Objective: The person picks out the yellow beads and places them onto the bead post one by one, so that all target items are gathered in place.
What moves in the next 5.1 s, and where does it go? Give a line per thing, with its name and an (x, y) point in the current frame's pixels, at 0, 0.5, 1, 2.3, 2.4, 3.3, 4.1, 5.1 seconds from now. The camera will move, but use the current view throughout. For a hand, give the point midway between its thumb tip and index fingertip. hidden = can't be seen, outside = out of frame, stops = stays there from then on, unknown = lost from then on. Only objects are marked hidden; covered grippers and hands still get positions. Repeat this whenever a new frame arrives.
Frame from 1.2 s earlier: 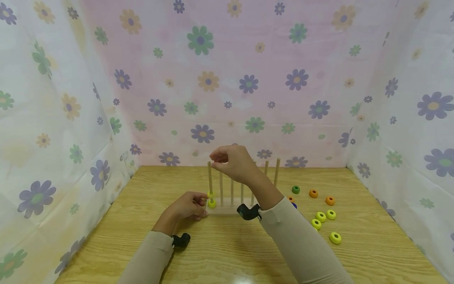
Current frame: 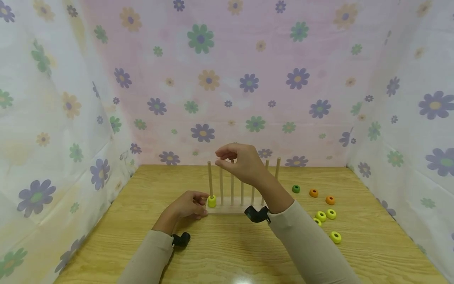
right hand: (220, 159) (228, 165) (242, 173) (280, 185) (283, 186) (311, 188) (332, 200) (336, 213)

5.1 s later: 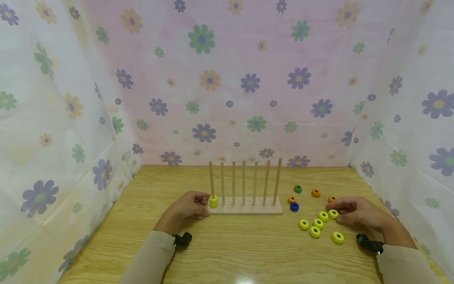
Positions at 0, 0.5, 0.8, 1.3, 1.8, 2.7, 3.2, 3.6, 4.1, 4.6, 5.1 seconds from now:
yellow bead: (333, 214) (332, 214) (333, 213) (333, 211) (333, 206) (326, 190) (318, 180) (309, 176) (302, 172) (293, 164) (281, 161)
right hand: (338, 213) (338, 213) (338, 213) (338, 210) (337, 206) (329, 192) (321, 183) (312, 178) (304, 174) (296, 166) (284, 163)

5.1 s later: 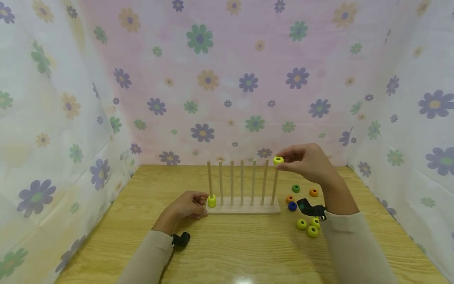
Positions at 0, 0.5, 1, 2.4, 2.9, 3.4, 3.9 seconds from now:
yellow bead: (279, 160) (266, 159) (257, 157) (234, 158) (227, 158) (222, 158) (218, 158)
right hand: (282, 163) (268, 162) (259, 160) (236, 161) (230, 161) (225, 161) (221, 161)

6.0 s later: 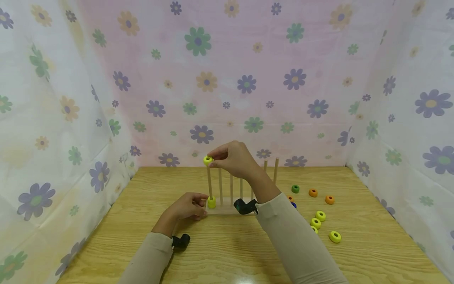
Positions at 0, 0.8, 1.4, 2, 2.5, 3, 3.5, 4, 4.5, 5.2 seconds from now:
yellow bead: (208, 159) (207, 162) (207, 163) (207, 163) (207, 163) (211, 196) stops
right hand: (212, 162) (212, 163) (213, 164) (213, 164) (213, 164) (214, 163) (214, 161) (220, 165) (230, 174) (254, 186)

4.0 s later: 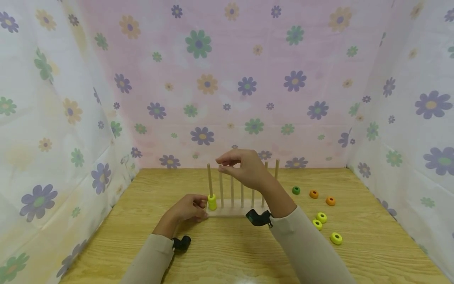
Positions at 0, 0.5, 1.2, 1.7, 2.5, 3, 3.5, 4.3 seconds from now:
right hand: (221, 167) (231, 175) (254, 187) (273, 191) (308, 193) (319, 200) (324, 209) (326, 212)

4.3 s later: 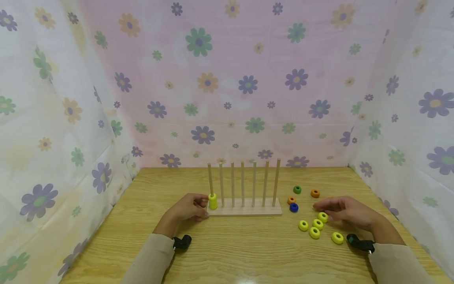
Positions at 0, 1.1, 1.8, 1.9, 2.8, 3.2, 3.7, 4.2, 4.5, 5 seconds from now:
yellow bead: (323, 217) (322, 217) (323, 215) (323, 215) (319, 205) (314, 199) (309, 191) (301, 184) (296, 180) (288, 175)
right hand: (327, 212) (326, 217) (327, 217) (327, 216) (323, 206) (319, 200) (312, 193) (305, 185) (300, 182) (292, 177)

